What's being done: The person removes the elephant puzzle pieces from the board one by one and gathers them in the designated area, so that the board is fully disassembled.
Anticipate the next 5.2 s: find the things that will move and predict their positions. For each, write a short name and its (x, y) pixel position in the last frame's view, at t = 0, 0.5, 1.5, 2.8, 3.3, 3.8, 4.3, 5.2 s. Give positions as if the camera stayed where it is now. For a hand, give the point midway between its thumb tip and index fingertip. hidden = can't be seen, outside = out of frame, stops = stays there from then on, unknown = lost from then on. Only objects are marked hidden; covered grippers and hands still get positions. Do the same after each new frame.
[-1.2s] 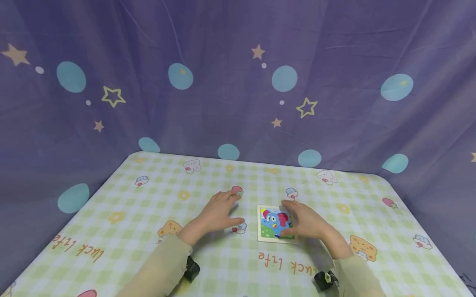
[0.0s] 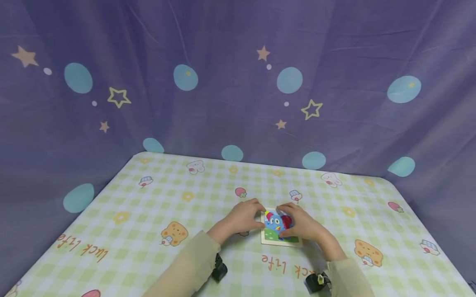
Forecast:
left hand: (260, 219) (262, 218) (263, 216) (264, 215) (265, 215) (266, 214) (265, 214) (264, 209)

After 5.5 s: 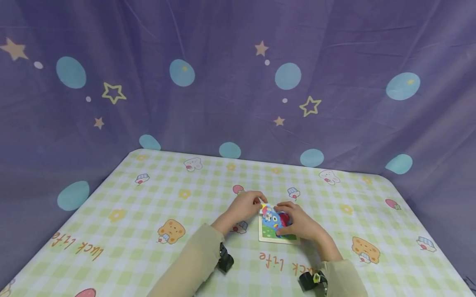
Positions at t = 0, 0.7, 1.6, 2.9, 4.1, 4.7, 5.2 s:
yellow and red puzzle piece: (266, 209) (247, 205) (226, 204) (210, 205) (207, 206) (206, 205) (203, 205)
left hand: (259, 204) (241, 200) (220, 200) (204, 200) (200, 201) (199, 201) (196, 200)

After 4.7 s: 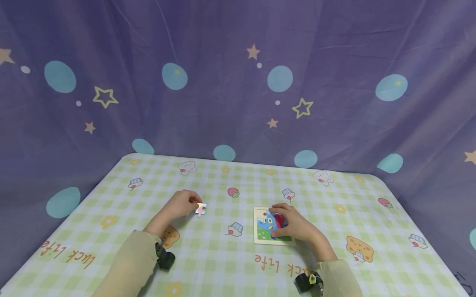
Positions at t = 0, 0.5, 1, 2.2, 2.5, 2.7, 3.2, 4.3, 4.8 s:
left hand: (193, 204) (191, 204) (191, 204) (220, 206) (229, 209) (236, 211) (247, 215) (257, 222) (257, 222)

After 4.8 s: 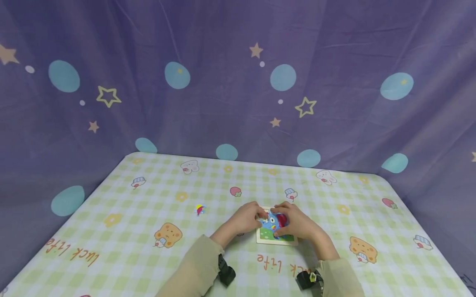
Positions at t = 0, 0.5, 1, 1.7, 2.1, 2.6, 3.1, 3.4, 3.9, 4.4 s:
blue puzzle piece: (266, 224) (265, 224) (265, 223) (266, 223) (266, 222) (263, 222) (253, 222) (248, 222) (237, 222) (229, 223)
left hand: (259, 221) (259, 221) (259, 221) (260, 217) (260, 216) (257, 215) (247, 214) (241, 215) (230, 215) (222, 215)

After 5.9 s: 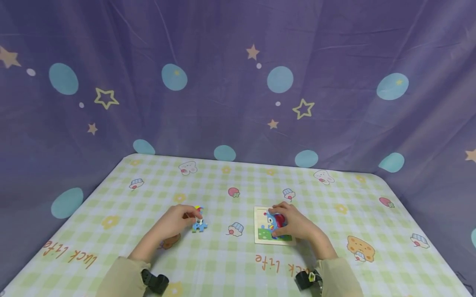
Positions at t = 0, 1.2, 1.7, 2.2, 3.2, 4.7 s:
left hand: (194, 218) (189, 218) (189, 219) (189, 217) (229, 219) (258, 230)

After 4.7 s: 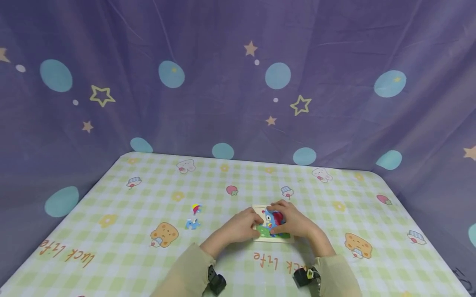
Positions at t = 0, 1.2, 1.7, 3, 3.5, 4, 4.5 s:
green puzzle piece: (263, 232) (262, 230) (263, 229) (259, 230) (250, 230) (238, 228) (226, 230)
left hand: (256, 228) (257, 229) (257, 226) (252, 220) (244, 221) (233, 219) (220, 221)

